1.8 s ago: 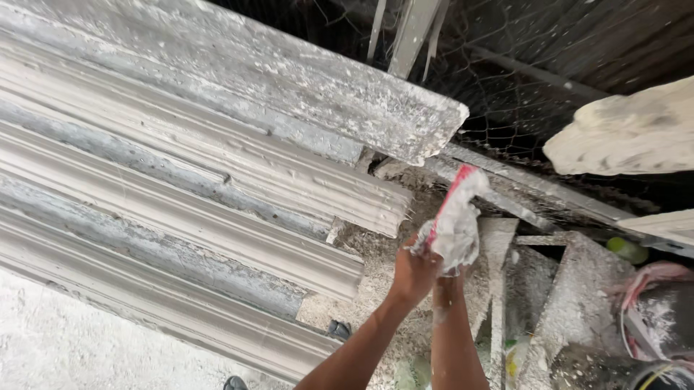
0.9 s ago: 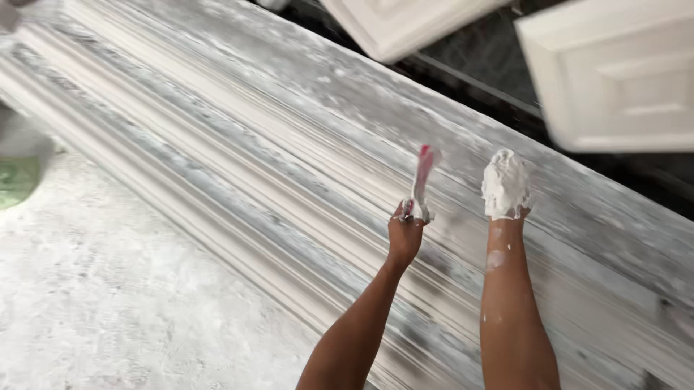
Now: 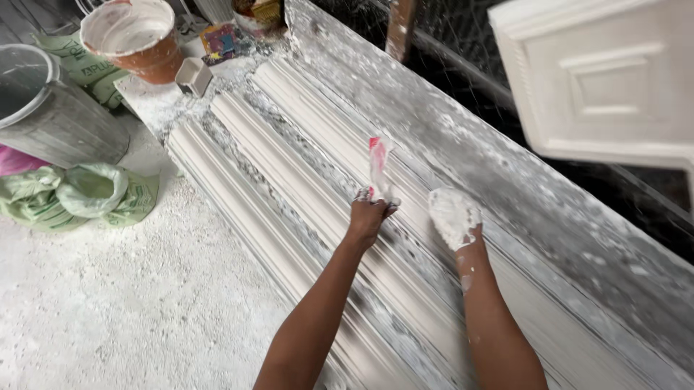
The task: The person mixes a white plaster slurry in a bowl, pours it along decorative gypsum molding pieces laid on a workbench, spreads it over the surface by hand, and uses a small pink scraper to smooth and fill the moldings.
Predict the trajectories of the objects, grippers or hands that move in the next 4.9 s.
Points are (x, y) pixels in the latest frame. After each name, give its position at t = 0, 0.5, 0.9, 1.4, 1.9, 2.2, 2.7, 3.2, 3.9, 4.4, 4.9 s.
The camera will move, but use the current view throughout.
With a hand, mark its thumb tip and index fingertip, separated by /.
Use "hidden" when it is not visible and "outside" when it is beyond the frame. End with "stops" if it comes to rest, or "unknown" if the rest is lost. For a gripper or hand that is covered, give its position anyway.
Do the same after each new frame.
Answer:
pink plastic scraper: (377, 167) (282, 107) (273, 103) (272, 101) (268, 102) (266, 99) (263, 99) (270, 90) (293, 100) (301, 118) (299, 116)
left hand: (389, 196)/(384, 181) (287, 132)/(288, 120) (274, 124)/(277, 124) (271, 120)/(271, 120) (265, 127)/(268, 123) (264, 123)/(267, 121) (261, 123)/(258, 120) (267, 116)/(270, 109) (278, 124)/(276, 108) (282, 134)/(276, 118) (280, 133)/(275, 121)
right hand: (455, 193)/(442, 191) (347, 137)/(349, 140) (329, 121)/(334, 122) (309, 117)/(318, 113) (306, 121)/(322, 109) (306, 115)/(318, 110) (317, 82)/(316, 93) (288, 99)/(297, 98) (298, 91)/(309, 88) (315, 134)/(330, 121) (312, 131)/(329, 120)

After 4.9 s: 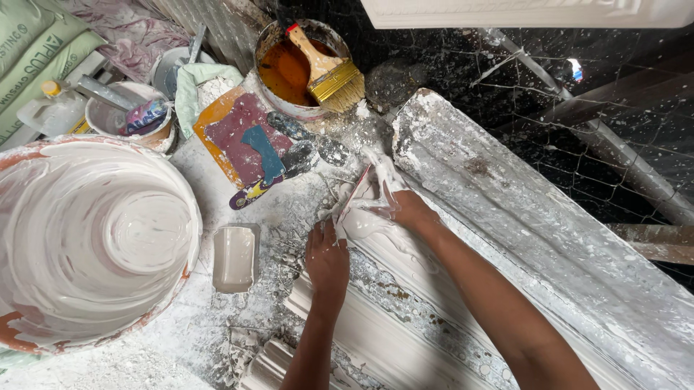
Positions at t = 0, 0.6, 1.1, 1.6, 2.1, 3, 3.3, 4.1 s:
pink plastic scraper: (354, 194) (350, 196) (388, 218) (435, 248) (520, 309) outside outside outside
left hand: (342, 239)/(328, 219) (342, 240)/(326, 221) (383, 270)/(368, 247) (437, 308)/(423, 281) (525, 365)/(515, 341) outside outside outside
right hand: (373, 213)/(385, 180) (370, 210)/(383, 181) (402, 248)/(411, 216) (444, 279)/(454, 257) (517, 331)/(519, 296) outside outside outside

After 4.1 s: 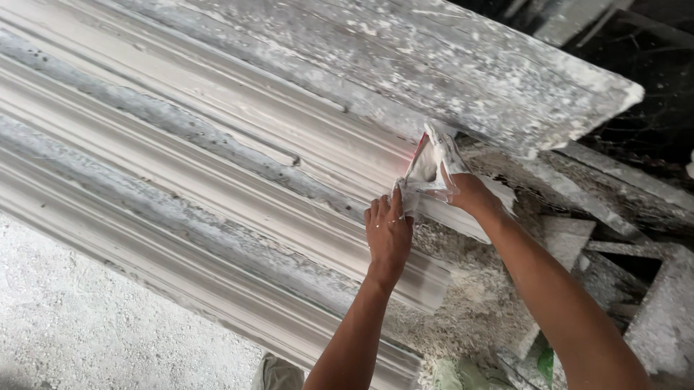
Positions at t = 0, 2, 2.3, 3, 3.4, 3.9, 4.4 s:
pink plastic scraper: (415, 159) (338, 100) (138, 23) outside outside outside outside
left hand: (409, 219)/(395, 186) (314, 147)/(309, 121) (154, 68)/(144, 49) outside outside outside outside
right hand: (425, 192)/(436, 147) (422, 27)/(411, 33) outside outside outside outside outside

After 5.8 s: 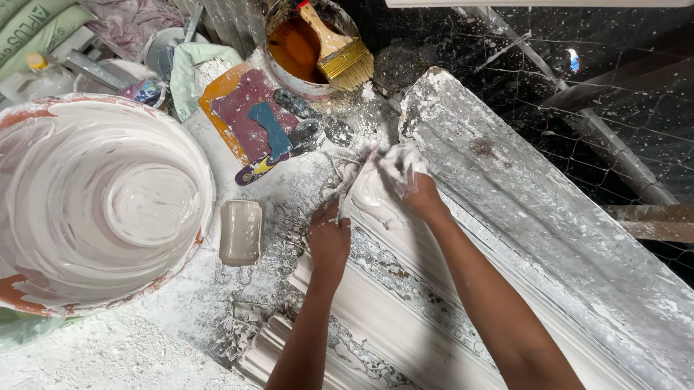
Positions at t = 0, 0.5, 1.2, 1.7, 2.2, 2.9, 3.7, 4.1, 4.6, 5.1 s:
pink plastic scraper: (357, 179) (365, 180) (364, 182) (357, 183) (403, 214) (487, 279) outside outside outside outside
left hand: (342, 218)/(336, 199) (349, 223)/(342, 203) (349, 226)/(338, 204) (348, 224)/(335, 202) (399, 268)/(389, 237) (495, 341)/(490, 315) outside outside outside outside
right hand: (385, 177)/(394, 166) (379, 197)/(391, 180) (379, 198)/(389, 177) (376, 196)/(386, 175) (420, 239)/(428, 231) (491, 300)/(496, 285) outside/(624, 385) outside outside outside

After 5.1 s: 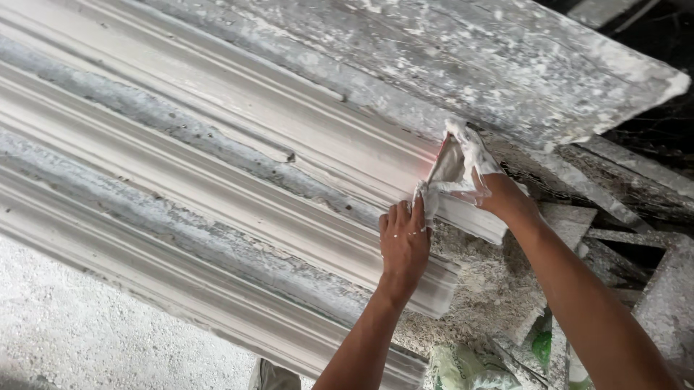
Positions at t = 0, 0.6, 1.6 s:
pink plastic scraper: (436, 161) (511, 216) (503, 246)
left hand: (426, 227)/(417, 195) (488, 262)/(498, 241) (467, 280)/(461, 248)
right hand: (471, 201)/(472, 177) (494, 232)/(491, 214) (576, 258)/(566, 260)

